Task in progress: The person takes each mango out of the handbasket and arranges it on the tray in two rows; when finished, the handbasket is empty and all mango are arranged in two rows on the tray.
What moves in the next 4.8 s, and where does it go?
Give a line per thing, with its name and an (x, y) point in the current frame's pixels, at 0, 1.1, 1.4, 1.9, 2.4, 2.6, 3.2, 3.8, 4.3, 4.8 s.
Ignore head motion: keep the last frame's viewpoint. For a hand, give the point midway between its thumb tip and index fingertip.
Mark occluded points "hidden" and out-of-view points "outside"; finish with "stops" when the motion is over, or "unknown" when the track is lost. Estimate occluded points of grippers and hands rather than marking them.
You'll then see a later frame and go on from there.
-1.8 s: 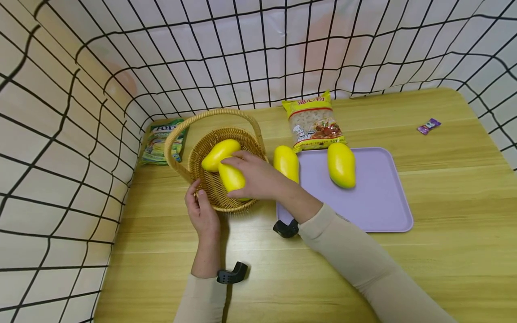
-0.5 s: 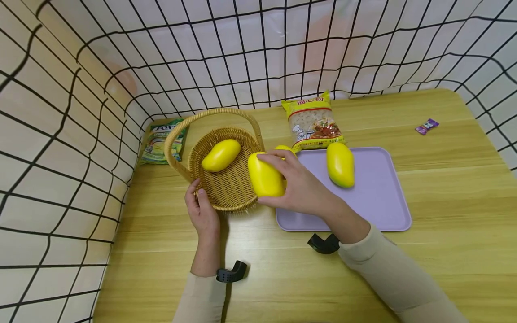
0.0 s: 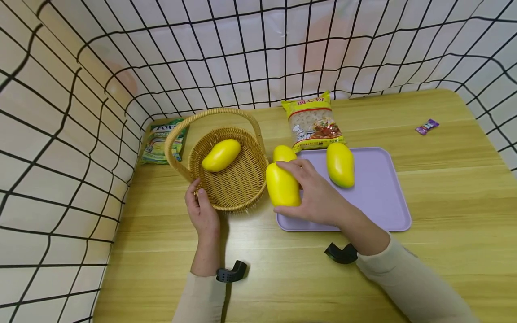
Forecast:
yellow mango: (282, 186) (289, 210) stops
right hand: (279, 187) (284, 210) (283, 208) (283, 205) (283, 203) (283, 203) (288, 199) (293, 183) stops

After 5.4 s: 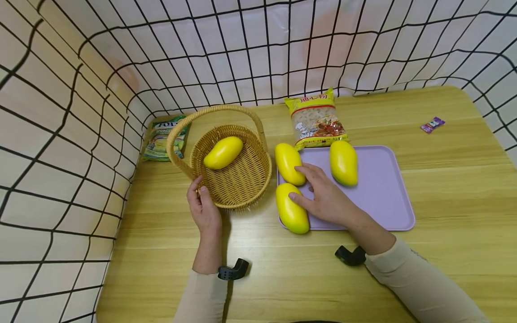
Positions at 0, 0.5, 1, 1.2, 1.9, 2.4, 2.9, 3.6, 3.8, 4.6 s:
right hand: (296, 180) (296, 179) (298, 176) (294, 175) (236, 187) (214, 170) (216, 148) (220, 143) (222, 142) (225, 142)

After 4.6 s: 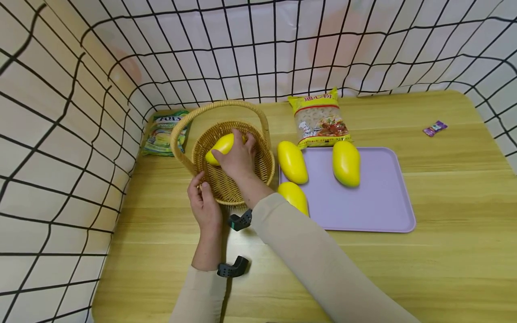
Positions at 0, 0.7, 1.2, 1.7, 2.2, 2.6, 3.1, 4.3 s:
yellow mango: (222, 148) (222, 149) (222, 147) (221, 144) (222, 144) (226, 150) (235, 163) (264, 188)
right hand: (228, 139) (227, 141) (227, 138) (222, 133) (228, 130) (229, 138) (230, 155) (259, 169)

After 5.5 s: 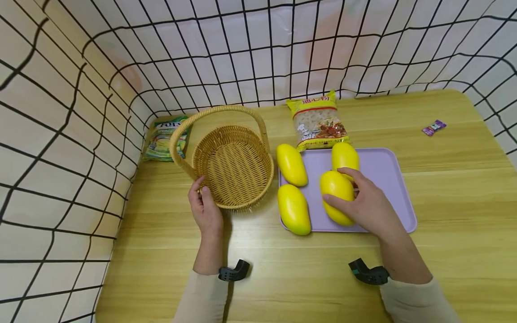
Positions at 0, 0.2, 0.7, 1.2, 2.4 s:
yellow mango: (338, 197) (341, 202) (345, 204) stops
right hand: (334, 181) (337, 185) (341, 188) stops

